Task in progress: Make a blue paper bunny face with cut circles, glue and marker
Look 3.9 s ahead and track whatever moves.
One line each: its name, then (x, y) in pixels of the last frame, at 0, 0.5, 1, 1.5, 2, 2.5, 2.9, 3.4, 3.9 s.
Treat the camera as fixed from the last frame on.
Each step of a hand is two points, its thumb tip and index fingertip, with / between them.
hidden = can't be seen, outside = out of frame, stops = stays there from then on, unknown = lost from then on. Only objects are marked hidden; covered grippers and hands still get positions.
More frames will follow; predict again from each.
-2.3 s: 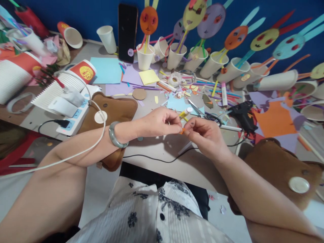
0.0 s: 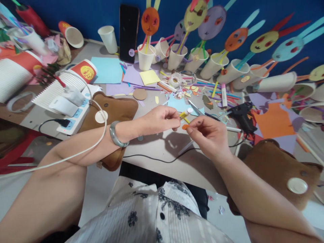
small orange paper circle: (185, 127) (183, 130) (183, 129) (184, 125) (185, 123) (164, 126) (149, 121) stops
left hand: (179, 125)/(178, 128) (179, 123)/(178, 130) (180, 126)/(178, 129) (180, 123)/(179, 126) (177, 124)/(176, 126) (167, 153)/(166, 154) (170, 151)/(169, 145) (171, 151)/(164, 149) (170, 149)/(165, 147)
right hand: (183, 128)/(187, 131) (181, 130)/(183, 138) (188, 128)/(183, 131) (182, 125)/(186, 127) (184, 123)/(189, 126) (165, 127)/(168, 128) (147, 120)/(154, 124) (147, 120)/(156, 122) (146, 121)/(155, 122)

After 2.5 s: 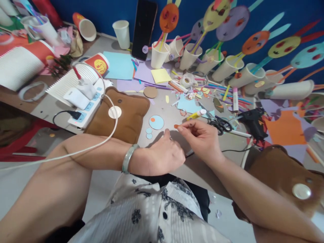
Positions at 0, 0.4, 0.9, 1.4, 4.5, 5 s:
small orange paper circle: (176, 126) (160, 120) (161, 120) (159, 121) (163, 124) hidden
left hand: (175, 153)/(174, 154) (178, 151)/(177, 145) (179, 152)/(171, 149) (178, 150)/(172, 147) unknown
right hand: (177, 127)/(179, 128) (158, 118)/(164, 123) (158, 118)/(166, 121) (156, 120)/(165, 121) (172, 130)/(163, 121) (169, 132)/(160, 122)

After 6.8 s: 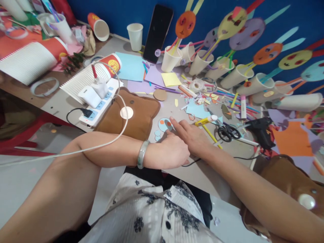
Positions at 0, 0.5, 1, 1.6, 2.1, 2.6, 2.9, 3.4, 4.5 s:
small orange paper circle: (167, 124) hidden hidden (172, 124) (189, 133) (194, 137) stops
large blue paper circle: (165, 125) (165, 125) (165, 125) (168, 124) (185, 132) (189, 136) stops
small yellow glue bottle: (204, 121) (204, 121) (204, 121) (204, 121) (205, 121) (206, 118) (179, 112) (174, 109) (175, 109)
left hand: (186, 158)/(177, 157) (184, 156)/(177, 154) (186, 158)/(177, 156) (191, 160)/(178, 154) (199, 175)/(183, 161) (198, 179)/(185, 164) (199, 180)/(188, 166) (199, 177)/(189, 166) (204, 156)/(193, 155)
right hand: (174, 133)/(169, 121) (175, 138)/(161, 124) (174, 134)/(166, 121) (196, 145)/(192, 140) (195, 126)/(205, 123) (197, 121)/(200, 121) (174, 117)/(177, 116) (169, 114)/(171, 108) (245, 127)/(241, 126)

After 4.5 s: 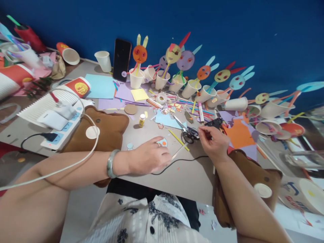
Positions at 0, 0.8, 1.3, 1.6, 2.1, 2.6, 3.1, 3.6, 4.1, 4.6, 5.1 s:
left hand: (169, 161)/(162, 161) (165, 160)/(164, 163) (139, 179)/(137, 178) (104, 178)/(108, 165) (78, 172)/(97, 164) (156, 170)/(154, 162) (163, 170)/(163, 149) (169, 170)/(166, 150) (166, 168)/(164, 151) (163, 166)/(163, 152) (163, 165)/(163, 152)
right hand: (199, 129)/(197, 128) (193, 132)/(192, 131) (195, 131)/(195, 132) (206, 127)/(206, 128) (236, 122)/(238, 128) (247, 119)/(251, 126) (270, 125)/(274, 129) (236, 121)/(241, 128) (195, 140)/(194, 140) (211, 135)/(213, 131) (220, 149)/(225, 143)

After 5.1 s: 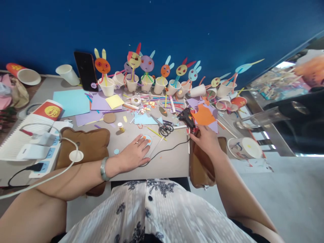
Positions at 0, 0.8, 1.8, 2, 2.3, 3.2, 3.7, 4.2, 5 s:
white marker pen: (180, 127) (187, 126) (170, 150) (177, 153) (171, 154) (165, 158) (167, 157) (166, 161) (168, 158)
black marker cap: hidden (180, 125) (163, 152) (191, 150) (184, 156) (177, 154) (181, 151) (170, 163) hidden
left hand: (149, 158)/(148, 148) (150, 159)/(149, 147) (151, 160)/(148, 147) (150, 159)/(148, 149) (150, 160)/(147, 149) (154, 169)/(148, 163) (154, 169)/(147, 165) (146, 155)/(141, 165) (156, 164)/(151, 163)
right hand: (191, 132)/(194, 125) (189, 127)/(187, 128) (162, 147)/(163, 148) (169, 146)/(163, 148) (163, 150)/(163, 151) (162, 157)/(158, 159) (167, 154)/(163, 158) (161, 161)/(160, 161) (156, 160)/(154, 158)

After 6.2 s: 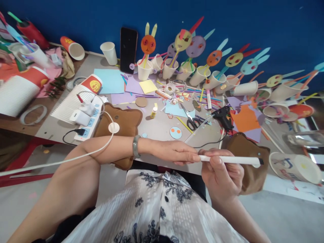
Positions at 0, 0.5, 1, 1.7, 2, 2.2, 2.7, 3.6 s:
white marker pen: (229, 160) hidden hidden (202, 138) (200, 138) stops
left hand: (210, 160)/(184, 161) (190, 167)/(180, 164) (172, 154)/(175, 155) (180, 154)/(175, 149) (175, 146)/(178, 140) (175, 147)/(177, 141) (174, 147)/(176, 142) (174, 147)/(174, 144)

